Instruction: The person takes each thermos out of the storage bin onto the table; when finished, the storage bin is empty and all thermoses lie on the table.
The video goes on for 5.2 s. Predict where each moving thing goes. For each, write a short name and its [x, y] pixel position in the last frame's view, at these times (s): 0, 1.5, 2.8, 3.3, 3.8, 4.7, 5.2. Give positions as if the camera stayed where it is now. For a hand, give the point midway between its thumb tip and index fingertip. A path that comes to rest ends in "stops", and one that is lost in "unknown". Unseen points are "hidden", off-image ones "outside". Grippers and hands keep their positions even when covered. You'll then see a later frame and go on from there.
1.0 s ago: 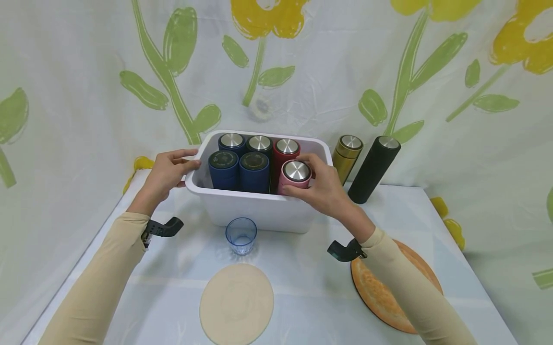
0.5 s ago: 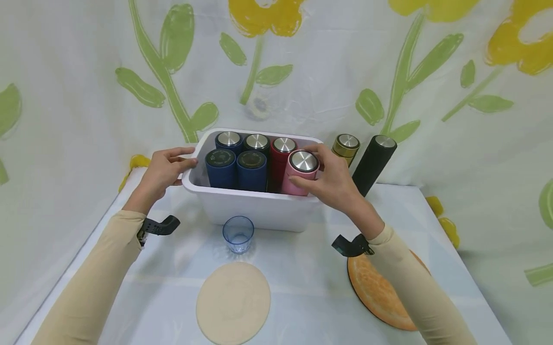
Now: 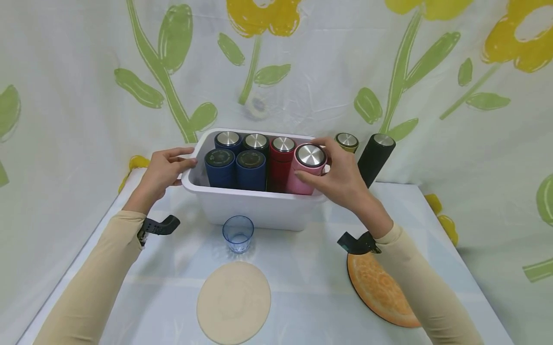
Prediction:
pink thermos: [304, 173] [320, 163] [375, 165] [393, 169] [413, 174] [425, 175] [424, 176]
right hand: [302, 160] [332, 151] [411, 160] [426, 164] [441, 168] [450, 163] [445, 161]

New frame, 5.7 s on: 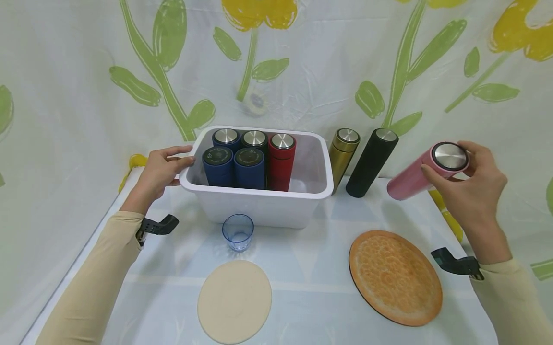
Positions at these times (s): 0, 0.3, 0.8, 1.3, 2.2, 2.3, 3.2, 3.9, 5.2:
pink thermos: [422, 173] [416, 172] [409, 172] [405, 173] [401, 169] stops
right hand: [442, 156] [435, 154] [427, 153] [421, 155] [418, 143] [417, 143] [426, 138] [427, 140] [399, 155]

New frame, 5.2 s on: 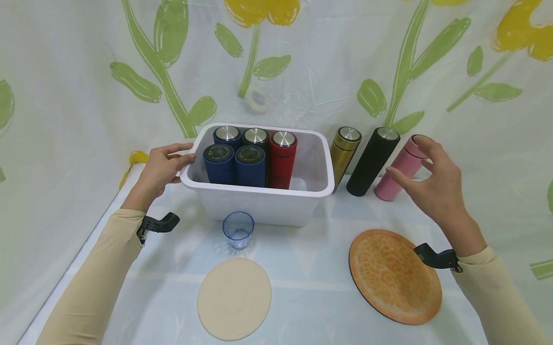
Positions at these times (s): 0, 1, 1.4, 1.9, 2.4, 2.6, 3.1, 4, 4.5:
right hand: [401, 154] [377, 157] [365, 158] [354, 157] [344, 158] [339, 157] [328, 155] [308, 153] [302, 153]

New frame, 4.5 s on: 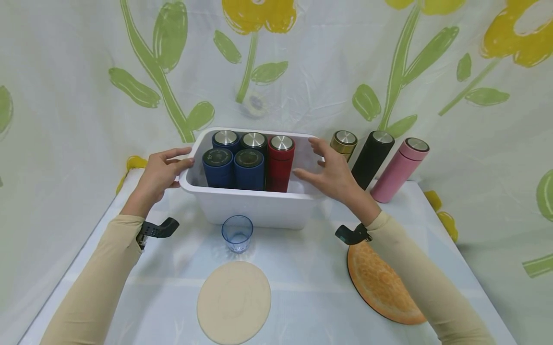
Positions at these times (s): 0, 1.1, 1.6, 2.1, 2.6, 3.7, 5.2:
red thermos: [279, 165] [279, 165] [279, 165] [278, 164] [278, 166] [289, 164] [338, 158]
right hand: [299, 156] [281, 151] [277, 145] [274, 143] [272, 148] [289, 149] [358, 149]

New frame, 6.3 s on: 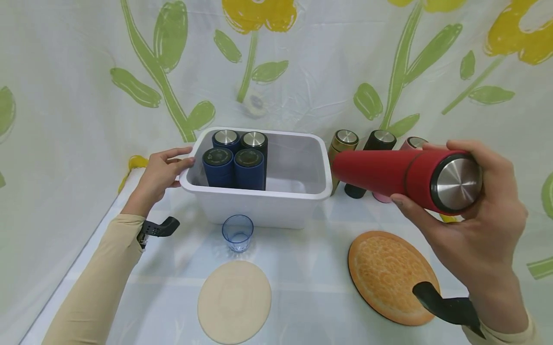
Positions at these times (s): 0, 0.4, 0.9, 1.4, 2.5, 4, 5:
red thermos: [393, 174] [406, 179] [423, 183] [435, 185] [449, 186] [437, 180] [431, 176]
right hand: [423, 171] [436, 176] [452, 178] [460, 176] [471, 171] [454, 161] [447, 153]

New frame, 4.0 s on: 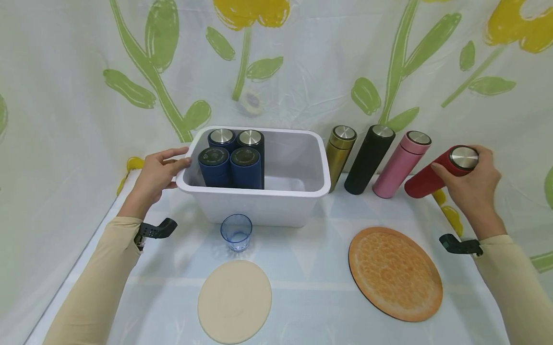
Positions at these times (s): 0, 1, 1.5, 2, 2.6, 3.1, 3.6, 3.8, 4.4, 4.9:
right hand: [455, 155] [447, 147] [448, 145] [448, 143] [448, 143] [459, 140] [465, 136] [466, 135] [462, 137] [447, 136]

